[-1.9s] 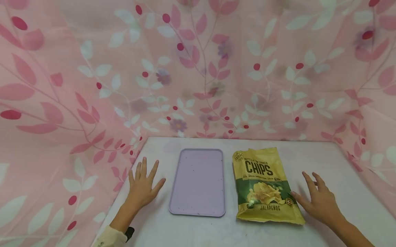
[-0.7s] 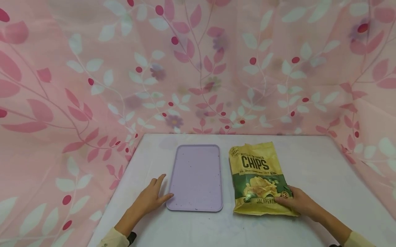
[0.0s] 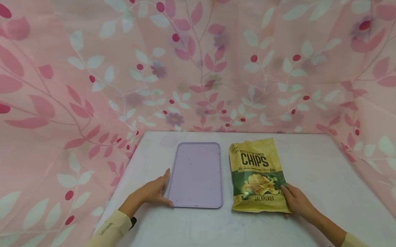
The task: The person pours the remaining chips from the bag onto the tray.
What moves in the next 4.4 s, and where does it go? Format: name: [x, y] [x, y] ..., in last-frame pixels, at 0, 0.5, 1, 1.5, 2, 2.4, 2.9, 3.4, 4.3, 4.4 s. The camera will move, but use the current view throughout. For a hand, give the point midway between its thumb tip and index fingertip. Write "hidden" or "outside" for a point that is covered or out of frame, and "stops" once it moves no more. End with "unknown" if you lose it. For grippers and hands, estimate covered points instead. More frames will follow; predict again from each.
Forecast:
yellow and green chips bag: [257, 176] [253, 171] [247, 169] [240, 160] [225, 160] [226, 158] [225, 163] [223, 167] [224, 161] [224, 161]
right hand: [280, 185] [278, 186] [277, 188] [271, 172] [247, 157] [246, 155] [244, 159] [241, 158] [238, 153] [238, 152]

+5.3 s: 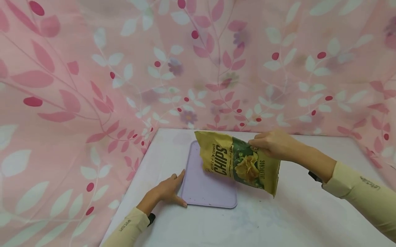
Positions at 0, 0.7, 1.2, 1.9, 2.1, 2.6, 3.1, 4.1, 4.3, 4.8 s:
yellow and green chips bag: [237, 161] [238, 160] [239, 149] [239, 156] [240, 166] [241, 160] [242, 163] [241, 164] [241, 163] [241, 169]
right hand: [254, 146] [254, 146] [258, 139] [258, 144] [256, 150] [260, 148] [260, 148] [260, 149] [257, 149] [255, 151]

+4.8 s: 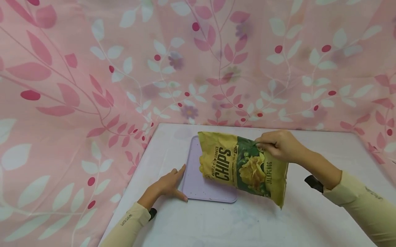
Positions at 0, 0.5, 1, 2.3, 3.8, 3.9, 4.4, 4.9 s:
yellow and green chips bag: [242, 164] [243, 155] [243, 159] [247, 161] [251, 156] [248, 153] [251, 160] [253, 152]
right hand: [257, 147] [259, 141] [256, 143] [259, 145] [266, 141] [265, 142] [268, 146] [276, 142]

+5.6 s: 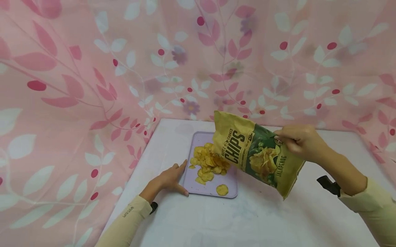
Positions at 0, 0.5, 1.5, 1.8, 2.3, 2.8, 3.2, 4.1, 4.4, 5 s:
yellow and green chips bag: [256, 150] [255, 152] [257, 158] [256, 162] [254, 153] [255, 161] [255, 153] [254, 145] [254, 150] [254, 150]
right hand: [277, 138] [274, 140] [276, 145] [274, 147] [276, 144] [276, 146] [278, 142] [274, 133] [272, 136] [274, 137]

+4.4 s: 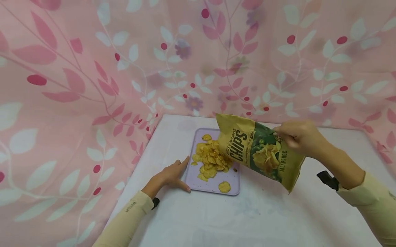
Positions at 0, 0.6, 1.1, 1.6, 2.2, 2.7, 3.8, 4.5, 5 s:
yellow and green chips bag: [259, 148] [258, 148] [258, 142] [257, 143] [258, 148] [255, 146] [255, 134] [254, 140] [265, 160]
left hand: [189, 174] [189, 174] [189, 174] [188, 173] [188, 173] [188, 173] [211, 141] [224, 132] [235, 141]
right hand: [277, 134] [280, 135] [282, 133] [281, 134] [279, 136] [286, 145] [297, 144] [286, 156] [288, 153]

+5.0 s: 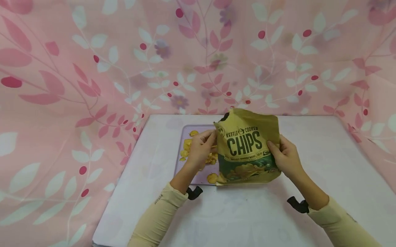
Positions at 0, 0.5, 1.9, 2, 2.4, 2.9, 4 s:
yellow and green chips bag: [247, 148] [258, 140] [267, 142] [264, 142] [266, 143] [274, 149] hidden
left hand: [218, 133] [223, 133] [235, 141] [233, 141] [241, 146] [257, 164] unknown
right hand: [267, 140] [283, 135] [292, 145] [287, 153] [290, 163] [297, 163] unknown

